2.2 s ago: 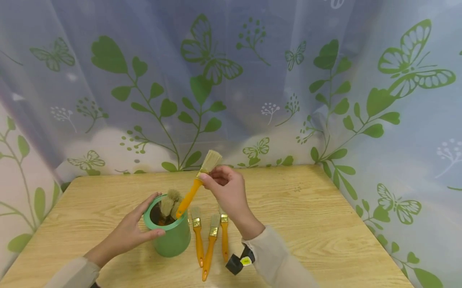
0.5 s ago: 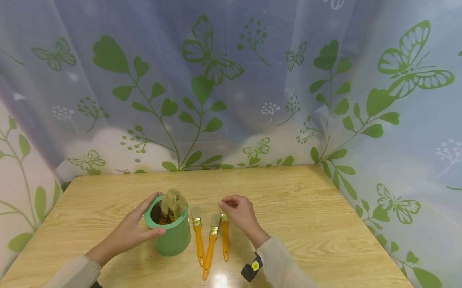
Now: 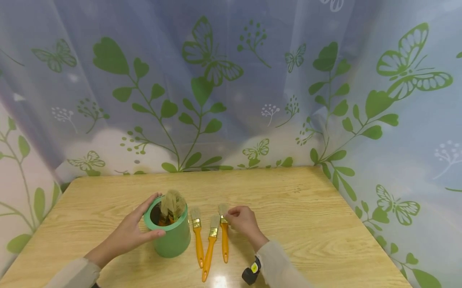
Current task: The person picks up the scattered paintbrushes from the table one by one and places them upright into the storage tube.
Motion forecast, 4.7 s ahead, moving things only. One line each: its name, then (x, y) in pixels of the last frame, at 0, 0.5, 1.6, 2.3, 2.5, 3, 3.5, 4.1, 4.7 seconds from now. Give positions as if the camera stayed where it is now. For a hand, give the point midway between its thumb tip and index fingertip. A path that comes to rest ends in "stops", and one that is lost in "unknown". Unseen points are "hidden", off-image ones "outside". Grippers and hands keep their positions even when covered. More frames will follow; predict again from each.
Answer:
orange-handled paintbrush: (224, 233) (224, 232) (222, 217) (200, 200) (193, 195) (177, 198) (171, 210) hidden hidden
right hand: (226, 212) (226, 220) (222, 201) (202, 190) (196, 188) (178, 196) (175, 209) (176, 208) (207, 201)

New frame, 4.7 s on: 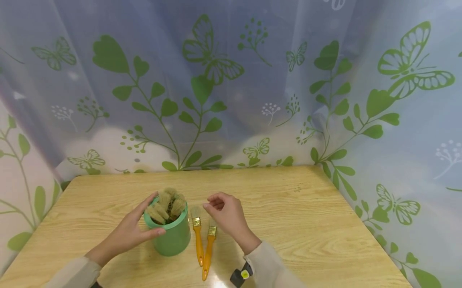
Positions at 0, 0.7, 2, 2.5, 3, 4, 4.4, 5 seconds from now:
orange-handled paintbrush: (210, 246) (210, 246) (226, 234) (221, 216) (209, 197) (179, 203) hidden hidden
right hand: (207, 200) (214, 221) (221, 214) (216, 198) (206, 182) (182, 190) (194, 191) (205, 209)

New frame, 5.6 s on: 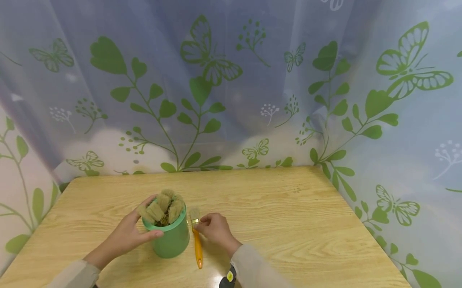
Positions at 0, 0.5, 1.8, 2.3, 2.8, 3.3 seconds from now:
orange-handled paintbrush: (197, 238) (197, 238) (216, 225) (199, 196) (173, 196) (163, 214)
right hand: (200, 221) (198, 223) (214, 208) (202, 186) (179, 192) (170, 202)

